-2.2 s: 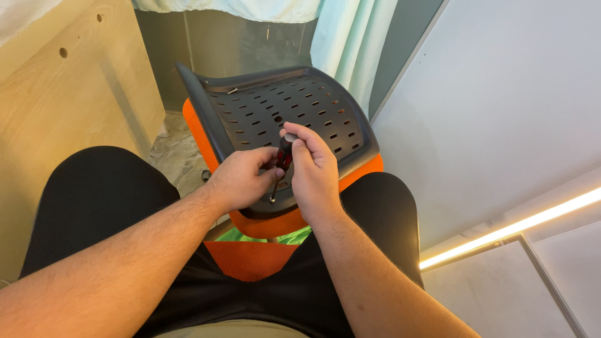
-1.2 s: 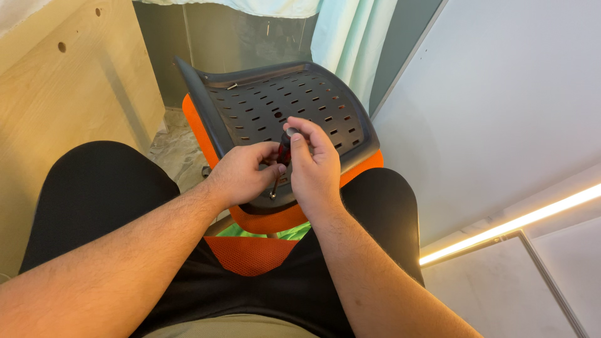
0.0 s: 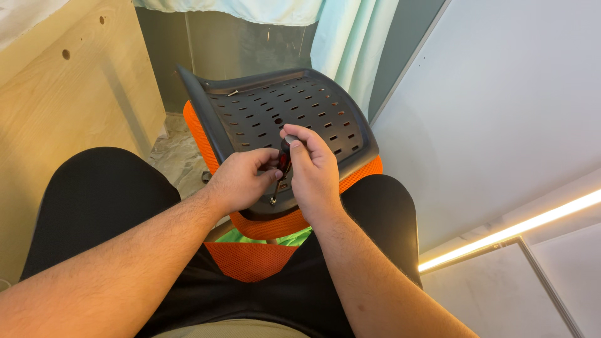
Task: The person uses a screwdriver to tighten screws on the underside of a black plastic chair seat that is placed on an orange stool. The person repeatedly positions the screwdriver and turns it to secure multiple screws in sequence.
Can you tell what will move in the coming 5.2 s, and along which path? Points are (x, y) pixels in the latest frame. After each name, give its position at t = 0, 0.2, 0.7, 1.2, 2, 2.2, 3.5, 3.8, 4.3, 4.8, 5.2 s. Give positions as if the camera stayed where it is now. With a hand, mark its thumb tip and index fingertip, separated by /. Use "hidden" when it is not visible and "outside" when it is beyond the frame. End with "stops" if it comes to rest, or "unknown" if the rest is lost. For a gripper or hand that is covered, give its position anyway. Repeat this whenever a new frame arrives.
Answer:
left hand: (281, 174)/(286, 160) (281, 176)/(282, 161) (282, 178)/(283, 166) (284, 181)/(285, 163) (286, 181)/(282, 169) (283, 179)/(284, 165) (280, 175)/(264, 164) (283, 171)/(261, 169) (279, 174)/(281, 160) (278, 176)/(280, 165) (281, 173)/(281, 160)
right hand: (294, 140)/(284, 128) (295, 139)/(290, 127) (291, 145)/(289, 132) (285, 147)/(282, 135) (285, 145)/(285, 130) (284, 148)/(281, 134) (282, 145)/(280, 127) (281, 149)/(277, 128) (284, 147)/(279, 133) (294, 144)/(286, 122) (285, 144)/(281, 128)

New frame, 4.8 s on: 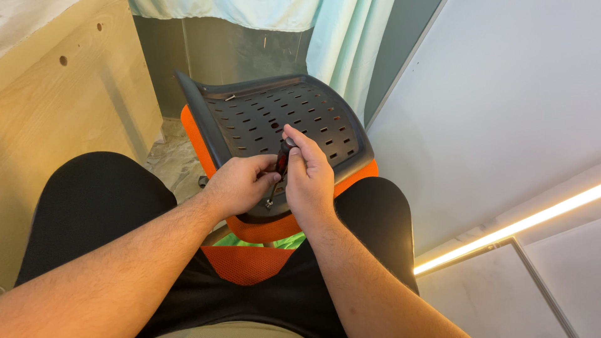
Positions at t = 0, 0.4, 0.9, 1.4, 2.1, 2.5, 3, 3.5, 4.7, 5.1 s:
red and black screwdriver: (282, 163) (279, 165) (279, 163) (280, 164) (275, 155) (270, 153) (275, 157) (273, 158) (257, 145) (257, 144)
left hand: (277, 179)/(279, 168) (280, 177)/(280, 163) (280, 179)/(280, 170) (281, 182)/(276, 169) (277, 174)/(267, 168) (273, 171)/(262, 159) (279, 175)/(266, 160) (276, 175)/(263, 164) (270, 160)/(261, 155) (270, 159)/(261, 154)
right hand: (292, 147)/(285, 126) (284, 148)/(279, 131) (290, 143)/(278, 127) (288, 145)/(284, 126) (295, 176)/(295, 144) (259, 202)/(263, 196) (268, 201)/(271, 192) (272, 197)/(271, 190) (302, 191)/(302, 180) (297, 186)/(300, 183)

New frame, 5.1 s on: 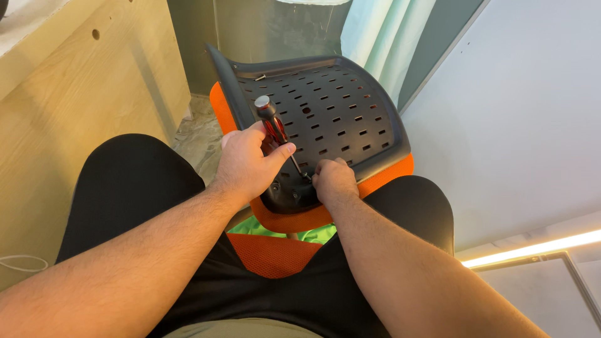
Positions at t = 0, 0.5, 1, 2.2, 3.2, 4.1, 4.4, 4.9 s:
red and black screwdriver: (278, 133) (276, 133) (275, 133) (258, 118) (259, 119) (267, 124) (266, 126) (271, 127)
left hand: (291, 150)/(283, 144) (290, 150)/(280, 143) (290, 150)/(280, 145) (270, 125)/(265, 128) (274, 131)/(267, 126) (280, 140)/(273, 137) stops
right hand: (316, 178)/(320, 175) (331, 163)/(337, 167) (310, 183)/(311, 176) (295, 180)/(293, 180) (284, 187)/(291, 187) (284, 173)/(296, 198) (282, 180)/(285, 180) (281, 178)/(292, 183)

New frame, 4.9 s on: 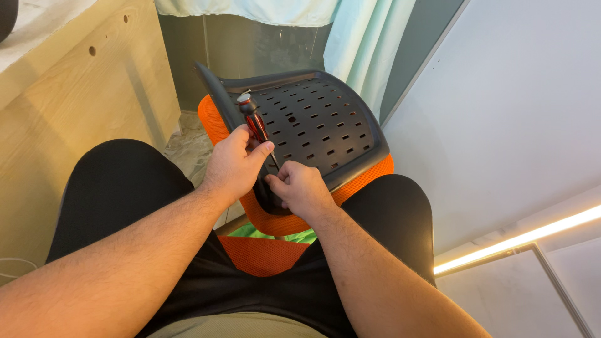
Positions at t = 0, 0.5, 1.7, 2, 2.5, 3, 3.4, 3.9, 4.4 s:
red and black screwdriver: (259, 131) (293, 149) (317, 134) (313, 130) (301, 133) (300, 129) (304, 132) (306, 134) (308, 137)
left hand: (269, 147)/(263, 140) (279, 175)/(279, 155) (272, 186)/(271, 183) (270, 181)/(274, 182) (274, 184)/(271, 179) (274, 184)/(277, 176) (276, 189)/(277, 184) (271, 183)/(275, 183) (274, 189)/(274, 185)
right hand: (269, 180)/(280, 185) (280, 154)/(286, 145) (309, 127)/(345, 94) (305, 128)/(340, 90) (315, 122)/(324, 91) (302, 126)/(315, 82) (305, 124)/(319, 82) (307, 125)/(325, 84) (309, 125)/(327, 88)

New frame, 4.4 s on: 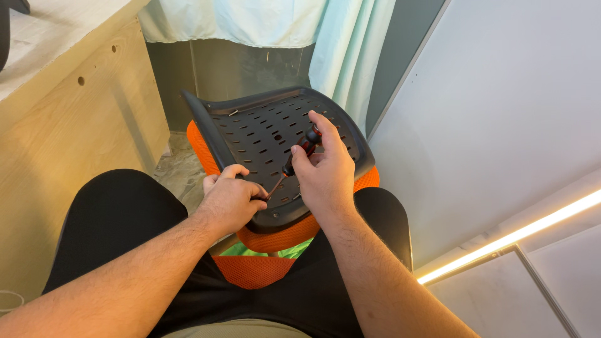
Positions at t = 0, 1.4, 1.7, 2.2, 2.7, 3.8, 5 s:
left hand: (265, 208)/(265, 204) (265, 210)/(262, 202) (262, 209)/(265, 203) (265, 212)/(263, 197) (266, 212)/(259, 205) (270, 213)/(266, 209) (279, 188)/(276, 180)
right hand: (295, 148)/(311, 113) (302, 143)/(308, 108) (294, 143)/(301, 116) (299, 141)/(305, 108) (290, 145)/(298, 114) (293, 143)/(298, 110) (294, 135)/(293, 110)

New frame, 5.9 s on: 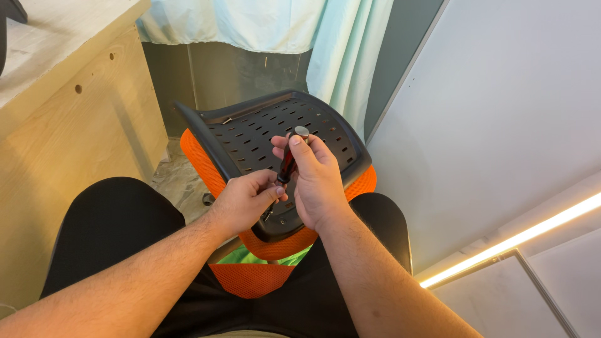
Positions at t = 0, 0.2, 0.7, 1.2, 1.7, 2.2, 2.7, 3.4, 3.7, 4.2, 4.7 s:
left hand: (281, 189)/(284, 189) (279, 189)/(282, 186) (276, 191)/(280, 189) (277, 192)/(279, 190) (278, 198)/(275, 195) (277, 197)/(273, 191) (273, 195)/(274, 194) (276, 196)/(276, 193) (276, 196)/(274, 192) (277, 192)/(276, 175) (276, 181)/(282, 168)
right hand: (301, 139)/(288, 137) (301, 139)/(287, 137) (295, 148)/(288, 139) (298, 147)/(292, 138) (297, 148)/(294, 139) (299, 147)/(293, 143) (301, 146)/(290, 139) (295, 149)/(290, 142) (294, 148)/(290, 142) (293, 146)/(287, 141) (300, 144)/(288, 139)

